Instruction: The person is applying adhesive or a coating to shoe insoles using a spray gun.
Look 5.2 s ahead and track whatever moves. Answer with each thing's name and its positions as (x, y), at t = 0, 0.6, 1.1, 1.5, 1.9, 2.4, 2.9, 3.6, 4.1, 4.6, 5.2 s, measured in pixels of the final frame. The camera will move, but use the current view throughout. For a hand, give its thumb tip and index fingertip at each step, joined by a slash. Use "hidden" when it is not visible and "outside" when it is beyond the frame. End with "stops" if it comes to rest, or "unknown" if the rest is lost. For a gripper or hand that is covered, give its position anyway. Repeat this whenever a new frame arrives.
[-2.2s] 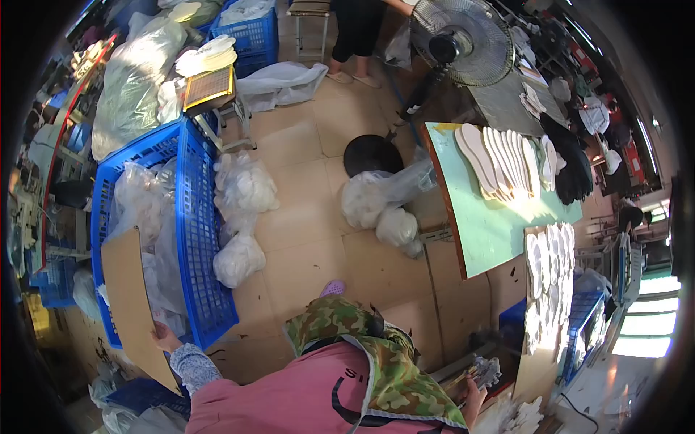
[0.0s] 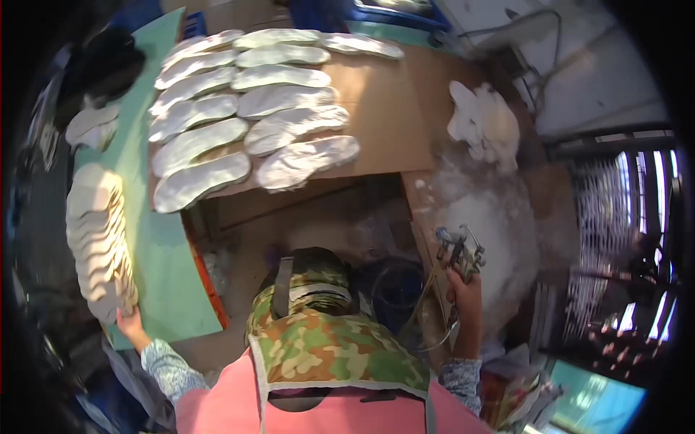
metal spray gun: (462, 253) hidden hidden hidden hidden (465, 255) (478, 281) (485, 293) (469, 314) (470, 308) (447, 360)
fanned stack of cream insoles: (100, 241) (107, 243) (113, 261) (113, 268) (107, 262) (100, 255) (131, 240) hidden hidden hidden hidden
white fleece insole: hidden hidden hidden hidden hidden hidden hidden (503, 151) (485, 139) (520, 131) (515, 297)
left hand: (116, 306)/(118, 290) (138, 296)/(136, 293) (148, 311)/(147, 305) (141, 327)/(137, 324) (115, 333)/(106, 334) (141, 226)/(135, 214) (300, 114)/(311, 99) (508, 116)/(506, 115) (498, 107)/(499, 106) (545, 113)/(548, 106) (513, 258)/(518, 267)
right hand: (451, 271)/(448, 268) (447, 198)/(445, 209) (389, 171)/(392, 182) (380, 185)/(384, 197) (419, 221)/(420, 233) (459, 267)/(457, 275) (472, 297)/(470, 290) (481, 291)/(473, 300) (463, 310)/(463, 310) (460, 311)/(467, 314) (438, 360)/(443, 356)

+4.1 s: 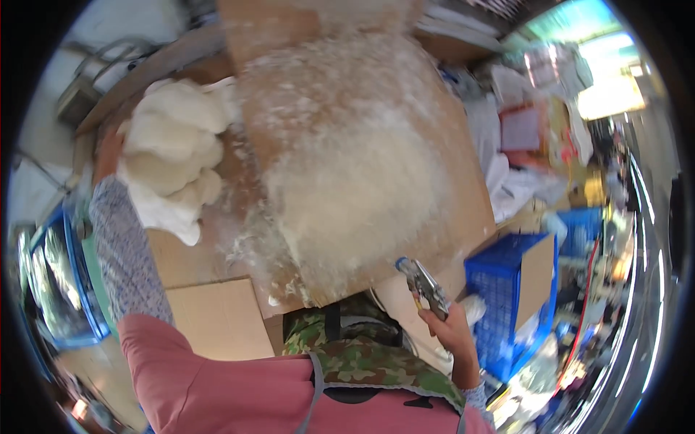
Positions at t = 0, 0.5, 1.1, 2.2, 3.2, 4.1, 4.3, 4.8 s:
metal spray gun: (425, 289) (418, 294) (467, 280) (458, 248) (399, 272) (427, 253) (434, 248) (458, 239)
white fleece insole: (168, 139) (151, 124) (429, 184) (373, 212) stops
left hand: (122, 137)/(121, 130) (96, 103)/(88, 94) (356, 201)/(373, 198) (324, 241)/(314, 224) (324, 242)/(320, 225) stops
right hand: (418, 313)/(418, 294) (418, 319)/(424, 292) (463, 301)/(461, 286) (446, 272)/(445, 260) (402, 294)/(401, 279) (426, 275)/(427, 259) (432, 271)/(435, 257) (452, 260)/(453, 252)

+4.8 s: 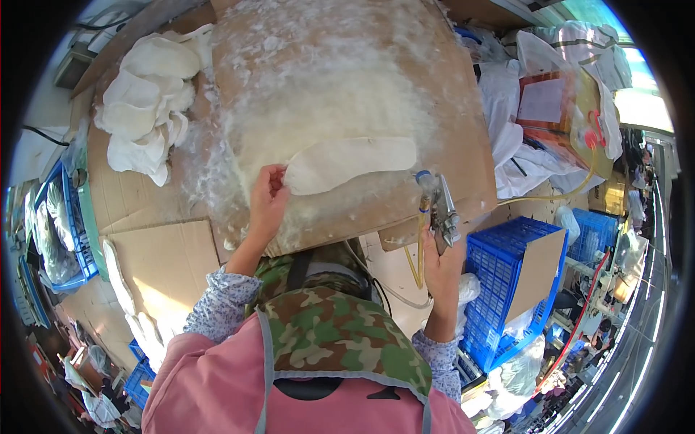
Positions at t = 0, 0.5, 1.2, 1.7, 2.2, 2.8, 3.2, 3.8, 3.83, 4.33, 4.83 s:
metal spray gun: (440, 210) (426, 214) (385, 202) (337, 197) (335, 208) (349, 205) (375, 226) (441, 265) (441, 267) (387, 253) (413, 238)
white fleece insole: (349, 162) (351, 160) (184, 206) (131, 271) (135, 269) (125, 273) stops
white fleece insole: hidden hidden hidden hidden hidden hidden (147, 91) (418, 77) (416, 98) (369, 157) (370, 160)
left hand: (286, 189)/(285, 168) (288, 188)/(287, 169) (175, 245)/(166, 233) (147, 310)/(139, 308) (141, 313)/(133, 309) (94, 195)/(91, 186) (104, 83)/(103, 80) (341, 80)/(352, 56) (342, 103)/(351, 79) (314, 183)/(314, 180) (314, 180)/(314, 163)
right hand: (426, 233)/(431, 224) (413, 238)/(419, 230) (346, 230)/(335, 215) (327, 221)/(314, 208) (347, 243)/(338, 225) (347, 244)/(361, 221) (365, 257)/(372, 237) (425, 286)/(428, 270) (426, 288)/(428, 273) (388, 280)/(393, 256) (402, 271)/(407, 249)

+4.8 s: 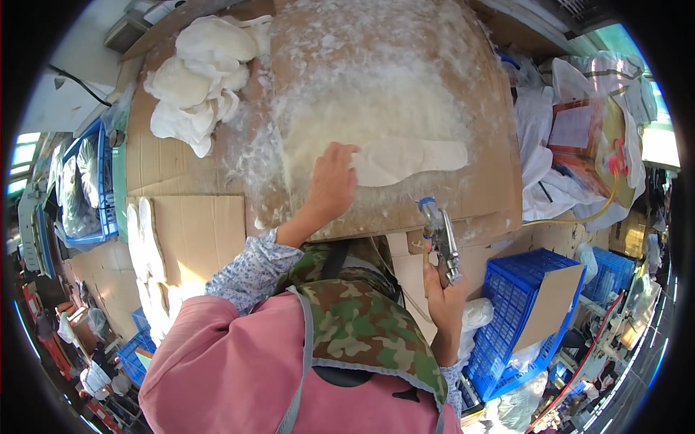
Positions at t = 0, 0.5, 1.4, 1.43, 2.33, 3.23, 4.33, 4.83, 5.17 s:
metal spray gun: (441, 239) (443, 210) (422, 170) (421, 168) (408, 217) (447, 204) (492, 206) (454, 205) (478, 202)
left hand: (353, 172)/(356, 155) (367, 166)/(366, 161) (328, 142)/(328, 140) (317, 139)/(318, 136) (352, 177)/(347, 165) stops
right hand: (427, 270)/(434, 249) (430, 240)/(430, 225) (424, 198)/(412, 179) (424, 197)/(411, 178) (407, 243)/(408, 226) (439, 229)/(444, 220) (479, 227)/(487, 217) (445, 229)/(452, 219) (464, 226)/(472, 214)

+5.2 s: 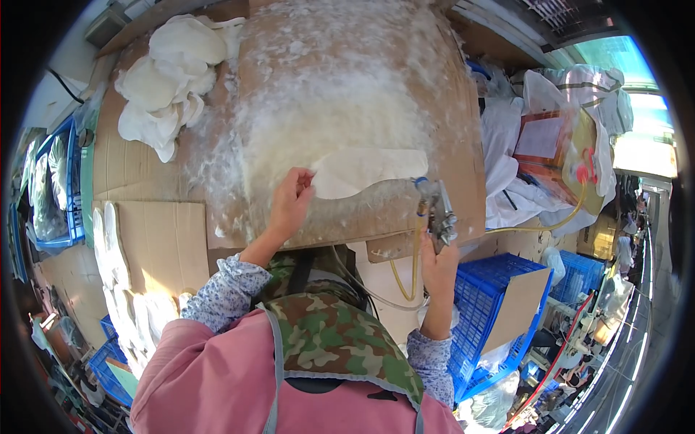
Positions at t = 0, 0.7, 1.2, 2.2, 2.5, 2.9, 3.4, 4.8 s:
metal spray gun: (438, 212) (431, 212) (362, 185) (376, 192) (387, 216) (408, 227) (434, 269) (430, 269)
white fleece insole: (368, 169) (222, 160) (136, 250) (126, 245) stops
cream fleece insole: hidden hidden hidden (150, 82) (162, 82) (161, 46) (323, 156) (315, 154)
left hand: (309, 188)/(308, 175) (196, 179)/(193, 165) (143, 293)/(141, 295) (132, 115)/(130, 104) (131, 76)/(131, 73) (145, 46)/(153, 28) (272, 166)/(275, 172) (355, 174)/(367, 163)
right hand: (423, 235)/(431, 223) (407, 228)/(402, 218) (356, 212)/(352, 201) (369, 222)/(385, 205) (374, 239)/(382, 230) (397, 253)/(393, 245) (418, 288)/(419, 293) (416, 288)/(419, 278)

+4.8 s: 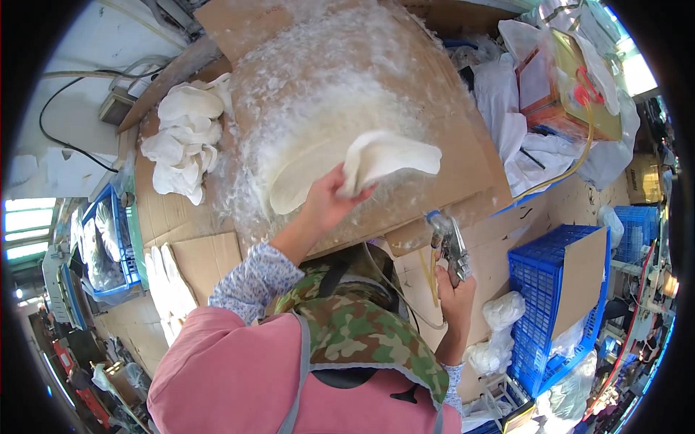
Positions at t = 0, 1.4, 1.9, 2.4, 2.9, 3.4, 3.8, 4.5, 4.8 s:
metal spray gun: (450, 247) (390, 254) (380, 253) (385, 249) (394, 247) (382, 230) (335, 213) (316, 209) (319, 197)
white fleece insole: (389, 157) (379, 187) stops
left hand: (345, 171)/(358, 159) (333, 218)/(327, 205) (333, 219)/(327, 203) (323, 215)/(317, 200) (292, 160)/(291, 150) (332, 164)/(331, 135) (265, 201)/(259, 193) (275, 207)/(271, 201) (278, 208)/(273, 200)
right hand: (438, 270)/(441, 260) (394, 279)/(397, 256) (386, 276)/(389, 252) (389, 273)/(391, 249) (394, 271)/(398, 249) (383, 257)/(384, 238) (342, 244)/(340, 222) (321, 236)/(327, 220) (324, 224)/(327, 207)

